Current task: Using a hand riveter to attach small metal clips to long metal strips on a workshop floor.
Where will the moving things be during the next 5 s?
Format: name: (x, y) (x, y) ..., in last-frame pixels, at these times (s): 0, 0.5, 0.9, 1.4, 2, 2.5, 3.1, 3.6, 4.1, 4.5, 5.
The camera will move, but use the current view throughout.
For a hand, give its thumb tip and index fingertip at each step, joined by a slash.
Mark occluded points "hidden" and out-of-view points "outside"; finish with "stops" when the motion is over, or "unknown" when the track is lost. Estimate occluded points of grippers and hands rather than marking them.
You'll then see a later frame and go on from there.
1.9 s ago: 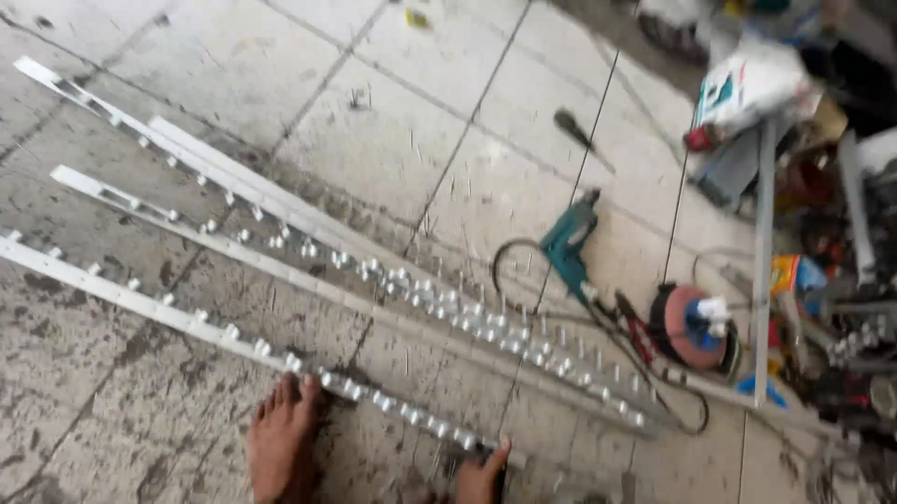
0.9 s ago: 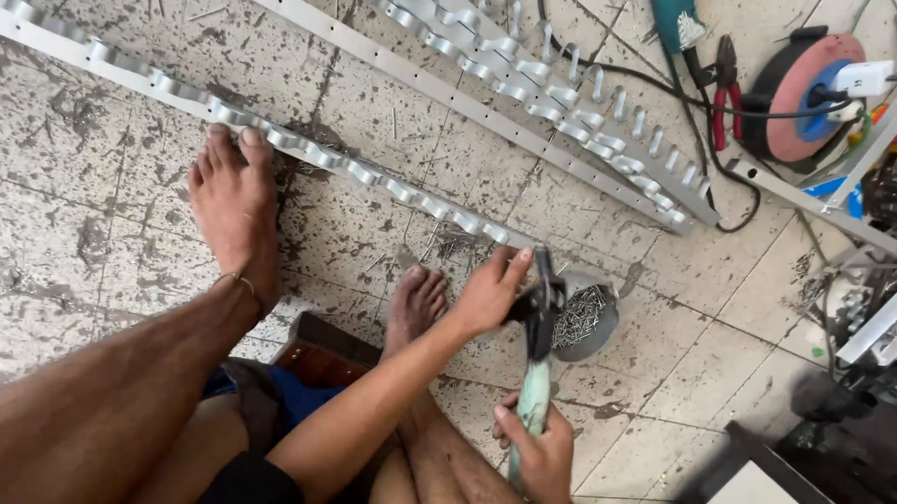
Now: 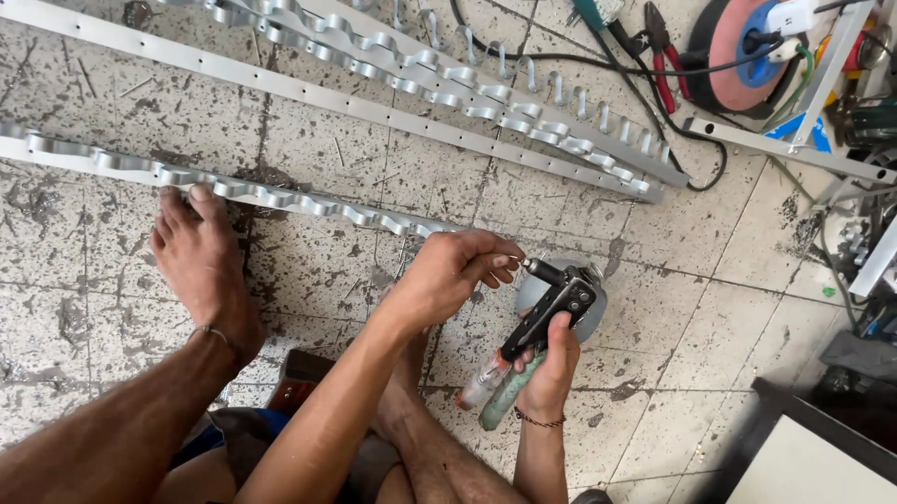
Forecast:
black hand riveter with pale green grip: (537, 333) (517, 330) (507, 342) (507, 339) (436, 304) (430, 296) (438, 283) (450, 268) (460, 316) (462, 317) (471, 327)
small silver rivet: (520, 262) (476, 284) hidden hidden hidden hidden hidden hidden hidden hidden hidden
left hand: (313, 312)/(326, 292) (464, 284)/(474, 283) (486, 263)/(505, 267) (491, 270)/(503, 267) (392, 273)/(392, 241) (412, 254)/(404, 239) (458, 278)/(407, 249) (467, 265)/(441, 275) (445, 257)/(471, 281) (428, 246)/(466, 269) (459, 256)/(472, 291)
right hand: (565, 318)/(524, 316) (492, 348)/(497, 333) (486, 363)/(510, 348) (485, 389)/(513, 337) (413, 334)/(417, 315) (410, 320)/(423, 310) (429, 295)/(460, 251) (455, 304)/(481, 245) (451, 360)/(465, 353) (471, 378)/(477, 342) (490, 384)/(499, 377)

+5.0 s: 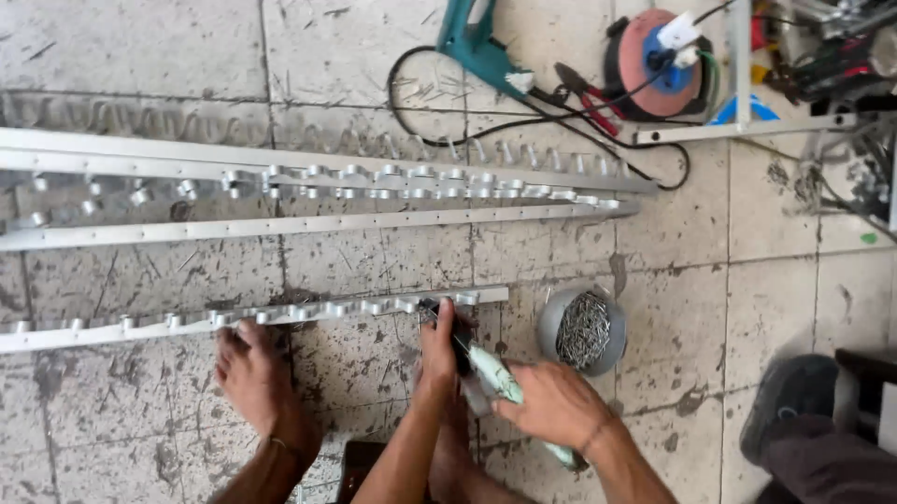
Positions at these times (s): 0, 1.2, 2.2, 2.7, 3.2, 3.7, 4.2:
black hand riveter with pale green grip: (476, 360) (452, 347) (556, 378) (436, 384) (454, 376) stops
small silver rivet: hidden hidden hidden hidden (569, 330) (543, 336) (534, 341)
left hand: (446, 303)/(470, 330) (416, 298)/(446, 325) (519, 342)/(538, 387) (520, 362)/(501, 383) (536, 374)/(515, 381) (539, 375)/(518, 377) (532, 369)/(511, 336)
right hand: (509, 404)/(517, 398) (464, 396)/(460, 388) (563, 356)/(559, 340) (561, 339)/(569, 337) (572, 339)/(565, 314) (541, 342)/(544, 309) (534, 349)/(534, 331)

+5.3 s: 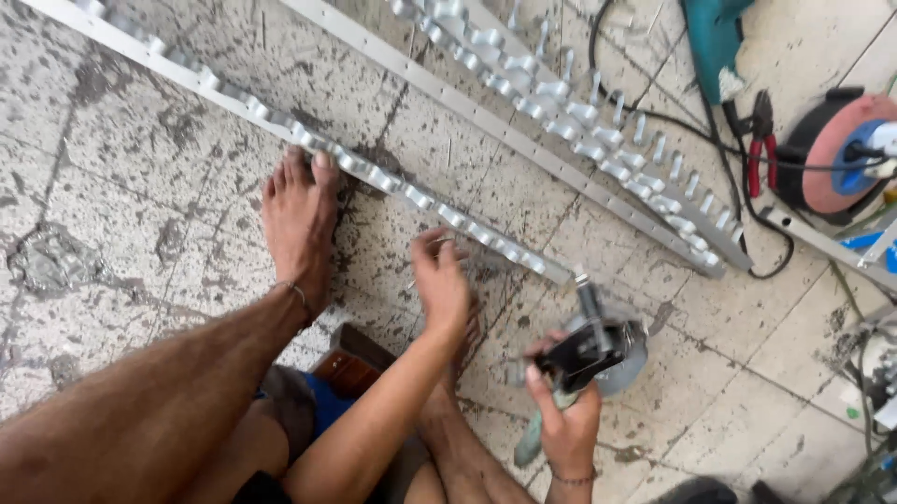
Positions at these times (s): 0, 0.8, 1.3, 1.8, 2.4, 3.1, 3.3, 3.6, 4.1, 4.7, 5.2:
black hand riveter with pale green grip: (575, 364) (569, 359) (559, 335) (568, 338) (558, 326) (554, 328) (551, 326) (550, 331) (565, 341) (555, 332) (571, 344)
long metal strip with wavy clips: (301, 137) (388, 151) (399, 166) (424, 184) (414, 183) (421, 174) (399, 166) stops
left hand: (450, 247)/(445, 229) (534, 254)/(533, 240) (527, 255)/(523, 254) (545, 261)/(554, 259) (536, 264)/(540, 263) (577, 278)/(559, 265) (615, 311)/(561, 308) (606, 278)/(578, 316) (601, 265)/(578, 301) (606, 269)/(584, 293) (604, 279)/(574, 301)
right hand: (531, 373)/(539, 344) (536, 371)/(548, 351) (533, 328)/(533, 325) (550, 331)/(542, 324) (543, 321)/(536, 323) (534, 316)/(531, 327) (523, 329)/(523, 334) (511, 364)/(502, 358) (527, 383)/(531, 377) (523, 366)/(512, 359) (545, 389)/(547, 393)

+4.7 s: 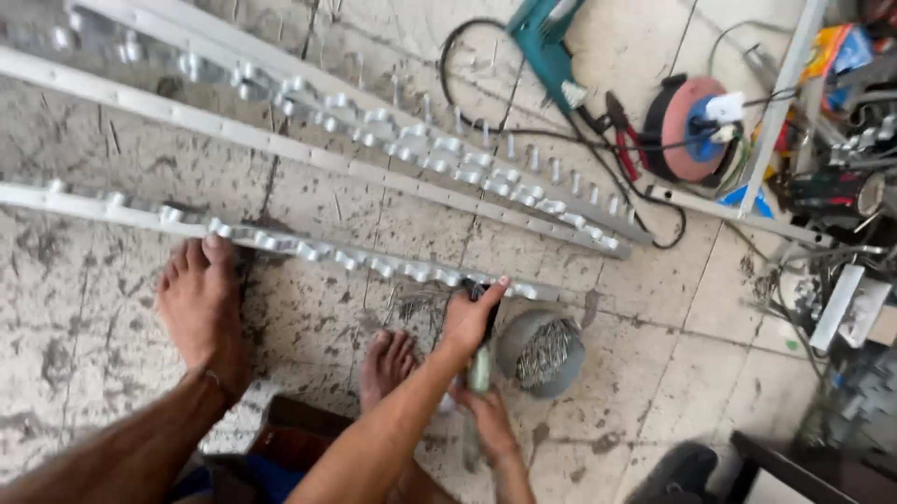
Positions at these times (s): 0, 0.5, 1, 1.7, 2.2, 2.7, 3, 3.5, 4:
black hand riveter with pale green grip: (479, 353) (494, 361) (466, 350) (503, 380) (501, 377) (446, 363) stops
small silver rivet: hidden hidden hidden hidden hidden (561, 354) (547, 371) (537, 381) hidden
left hand: (501, 284)/(493, 309) (502, 295)/(487, 320) (498, 292)/(485, 322) (496, 340)/(509, 384) (531, 338)/(515, 385) (529, 384)/(498, 401) (527, 402)/(503, 396) (521, 405)/(500, 393) (537, 359)/(525, 321)
right hand: (462, 393)/(453, 388) (483, 410)/(489, 412) (450, 391)/(450, 385) (540, 391)/(545, 379) (539, 349)/(534, 348) (577, 352)/(571, 357) (562, 362)/(556, 365) (546, 365)/(543, 371) (565, 373)/(529, 347)

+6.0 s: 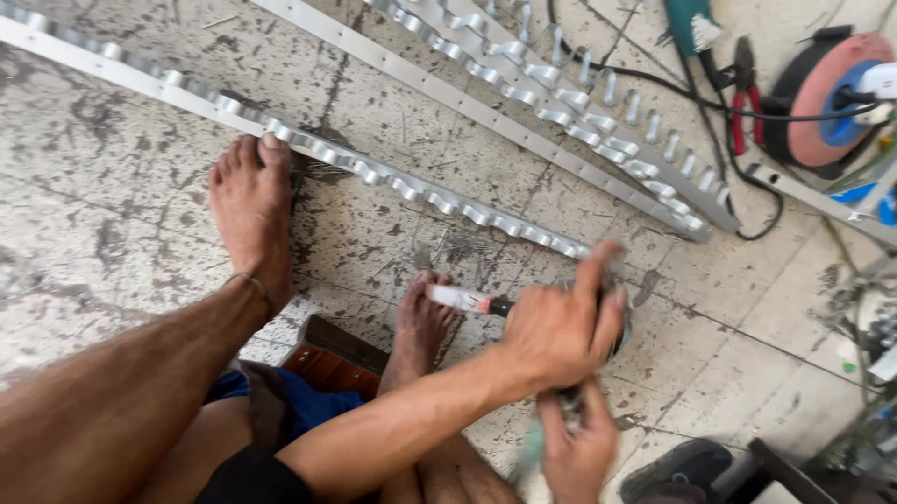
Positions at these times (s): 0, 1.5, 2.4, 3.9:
black hand riveter with pale green grip: (554, 336) (484, 291) (492, 304) (483, 293)
left hand: (609, 282)/(606, 241) (525, 221)/(498, 234) (529, 225)/(507, 262) (527, 239)/(486, 247)
right hand: (551, 399)/(567, 384) (464, 324)/(460, 331) (469, 344)/(474, 344) (460, 337)/(476, 340)

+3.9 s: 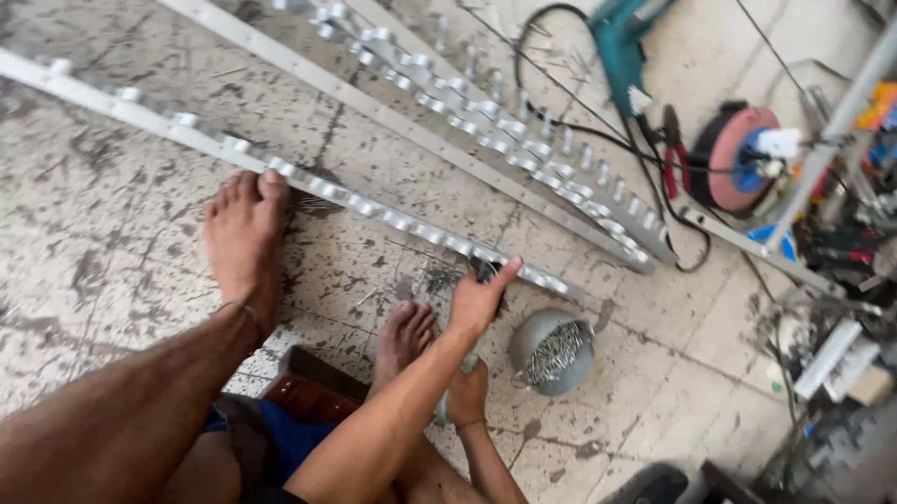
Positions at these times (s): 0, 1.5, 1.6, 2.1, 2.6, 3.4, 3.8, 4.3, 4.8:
black hand riveter with pale green grip: (474, 322) (470, 367) (471, 365) (464, 347) (473, 357) (472, 346) (466, 352) (507, 341) (523, 370)
small silver rivet: hidden hidden (577, 378) (569, 371) (571, 371) (570, 373) (555, 348) (535, 315) (515, 282)
left hand: (517, 268)/(477, 278) (275, 172)/(270, 174) (272, 194)/(272, 178) (273, 220)/(279, 182) (281, 189)/(281, 185) (561, 406)/(529, 375) (552, 405)/(548, 333) (507, 263)/(519, 241) (537, 312)/(548, 268)
right hand: (451, 366)/(466, 370) (581, 378)/(579, 384) (593, 378)/(590, 382) (577, 391)/(573, 371) (586, 390)/(589, 360) (574, 374)/(561, 368) (554, 375)/(547, 382) (490, 399)/(529, 337) (472, 414)/(511, 371)

